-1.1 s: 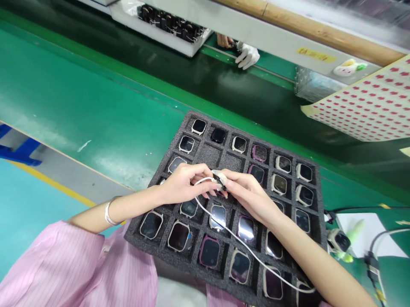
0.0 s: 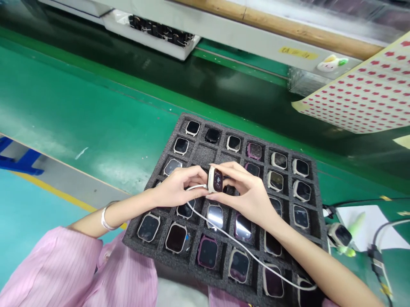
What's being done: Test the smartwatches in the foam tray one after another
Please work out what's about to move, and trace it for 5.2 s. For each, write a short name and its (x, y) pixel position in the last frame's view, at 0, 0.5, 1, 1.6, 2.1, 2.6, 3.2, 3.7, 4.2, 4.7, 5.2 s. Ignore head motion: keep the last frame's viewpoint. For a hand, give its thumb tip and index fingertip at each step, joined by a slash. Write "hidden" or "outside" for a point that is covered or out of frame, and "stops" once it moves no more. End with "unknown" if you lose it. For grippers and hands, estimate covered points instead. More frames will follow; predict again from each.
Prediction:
silver smartwatch: (216, 180) (217, 183) (217, 179) (217, 182) (217, 188) (216, 184) (213, 176) (213, 178) (214, 183) (215, 148) (211, 150)
black charging puck with white cable: (209, 185) (206, 187) (207, 183) (208, 187) (207, 192) (208, 190) (208, 184) (208, 186) (207, 189) (191, 179) (183, 178)
left hand: (209, 194)/(205, 187) (212, 198)/(211, 186) (210, 185)/(208, 181) (212, 192)/(207, 185) (209, 199)/(205, 190) (213, 193)/(210, 185) (208, 173)/(208, 182) (210, 182)/(210, 179) (212, 188)/(213, 179) (200, 192)/(198, 188) (191, 190)/(191, 184)
right hand: (210, 196)/(208, 166) (211, 192)/(212, 165) (213, 192)/(211, 161) (212, 196)/(210, 167) (212, 201)/(209, 172) (213, 197)/(207, 169) (219, 173)/(204, 165) (216, 183)/(205, 165) (213, 196)/(206, 168) (210, 158)/(211, 143) (183, 152)/(185, 142)

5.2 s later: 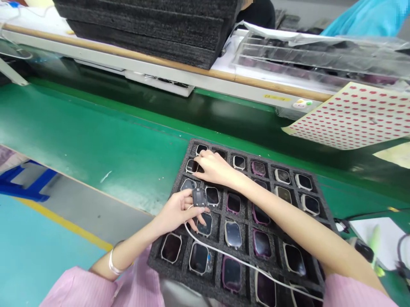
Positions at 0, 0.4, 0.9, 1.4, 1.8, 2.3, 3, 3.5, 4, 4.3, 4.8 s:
silver smartwatch: (192, 166) (196, 165) (202, 199) (199, 205) (199, 205) (200, 200) (198, 198) (200, 201) (203, 194) (202, 196) (197, 198)
black charging puck with white cable: (199, 197) (197, 197) (195, 204) (195, 210) (196, 210) (196, 206) (194, 205) (196, 207) (196, 200) (195, 203) (192, 205)
left hand: (209, 208)/(205, 202) (205, 208)/(204, 200) (209, 217)/(209, 200) (207, 211)/(204, 205) (207, 210)/(204, 206) (205, 200)/(203, 208) (202, 199)/(203, 205) (206, 204)/(206, 204) (200, 197)/(205, 205) (198, 196)/(207, 202) (203, 207)/(201, 204)
right hand: (194, 173)/(195, 164) (194, 171)/(199, 164) (204, 209)/(198, 193) (202, 212)/(196, 195) (202, 213)/(196, 194) (199, 209)/(195, 192) (198, 208)/(194, 191) (199, 210)/(195, 193) (203, 201)/(200, 189) (203, 205)/(199, 189) (200, 207)/(197, 192)

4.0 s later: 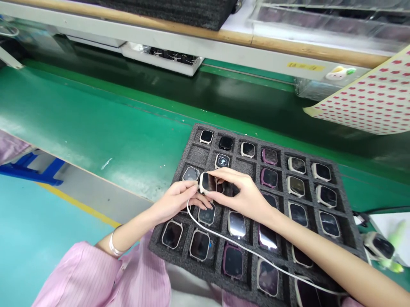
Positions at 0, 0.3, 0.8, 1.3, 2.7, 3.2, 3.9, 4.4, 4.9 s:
silver smartwatch: (208, 183) (206, 186) (202, 188) (201, 192) (204, 195) (208, 203) (210, 201) stops
black charging puck with white cable: (199, 189) (198, 192) (196, 194) (198, 199) (201, 203) (204, 210) (202, 206) (205, 204) (206, 208)
left hand: (204, 187)/(210, 195) (202, 185)/(212, 191) (208, 196)/(206, 193) (207, 196)/(206, 196) (208, 199)/(209, 198) (210, 207)/(215, 205) (216, 220)/(210, 207) (208, 208)/(209, 206) (209, 216)/(213, 211)
right hand: (208, 191)/(204, 178) (207, 195)/(203, 178) (204, 197)/(201, 181) (203, 203)/(199, 181) (206, 203)/(198, 183) (217, 202)/(205, 186) (210, 210)/(206, 189) (212, 210)/(209, 187) (211, 213)/(207, 191)

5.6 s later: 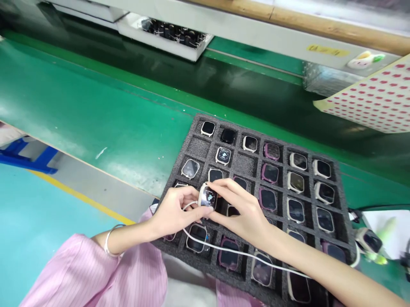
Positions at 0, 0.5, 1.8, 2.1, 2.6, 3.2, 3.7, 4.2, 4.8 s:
silver smartwatch: (208, 198) (204, 195) (222, 209) (215, 204) (210, 198) (210, 202) (212, 204) (210, 201) (213, 200)
black charging puck with white cable: (202, 202) (206, 209) (211, 212) (206, 206) stops
left hand: (212, 210)/(206, 204) (209, 200)/(201, 199) (218, 214)/(214, 209) (215, 209)/(209, 204) (211, 204)/(207, 200) (209, 205)/(211, 201) (212, 211)/(205, 205) (210, 201)/(206, 193) (211, 206)/(206, 197)
right hand: (207, 207)/(204, 186) (206, 271)/(212, 213) (222, 221)/(211, 189) (206, 218)/(207, 187) (207, 210)/(204, 180) (213, 198)/(201, 182) (217, 212)/(204, 183) (207, 205)/(197, 184) (211, 213)/(202, 183)

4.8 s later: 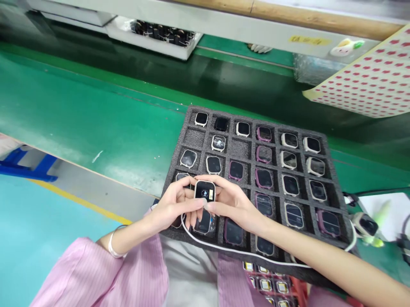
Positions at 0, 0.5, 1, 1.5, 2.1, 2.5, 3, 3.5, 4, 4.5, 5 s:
silver smartwatch: (205, 193) (205, 198) (206, 196) (205, 137) (197, 137) stops
silver smartwatch: (188, 159) (188, 159) (188, 159) (188, 159) (187, 157) (192, 184) (191, 191) (191, 194) (191, 189) (193, 187) (198, 203)
black charging puck with white cable: (201, 200) (201, 204) (202, 201) (202, 190) (191, 182) (189, 189) (189, 195) (190, 199) (189, 195) (191, 194) (196, 205)
left hand: (206, 200)/(202, 192) (207, 206)/(204, 200) (210, 204)/(202, 200) (205, 202)/(204, 197) (195, 190)/(197, 184) (200, 196)/(200, 187) (201, 195)/(198, 193) (200, 199)/(198, 193) (195, 188)/(198, 196) (197, 187)/(202, 196) (199, 206)/(207, 209)
right hand: (206, 206)/(196, 179) (214, 198)/(196, 180) (205, 211)/(200, 179) (200, 146)/(203, 134) (186, 163)/(191, 153) (199, 190)/(191, 171) (194, 203)/(184, 181) (193, 209)/(186, 183) (190, 202)/(187, 178) (192, 196)/(188, 178) (207, 203)/(193, 188)

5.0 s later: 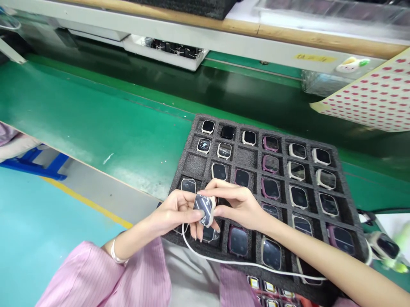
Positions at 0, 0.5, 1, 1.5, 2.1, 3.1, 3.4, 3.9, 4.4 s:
silver smartwatch: (204, 209) (205, 199) (205, 187) (209, 190) (209, 195) (213, 182) (197, 165) stops
silver smartwatch: (219, 171) (219, 171) (219, 171) (219, 171) (219, 171) hidden hidden (229, 173) (215, 197)
black charging puck with white cable: (201, 211) (200, 204) (201, 193) (202, 194) (203, 201) (205, 200) (210, 199) (215, 194) (209, 202)
left hand: (204, 212)/(211, 216) (211, 203)/(208, 201) (203, 221)/(217, 192) (207, 202)/(211, 200) (207, 204)/(212, 202) (211, 205)/(205, 207) (215, 205)/(212, 203) (221, 214)/(221, 196) (222, 207)/(218, 199)
right hand: (212, 210)/(199, 194) (207, 212)/(198, 184) unknown

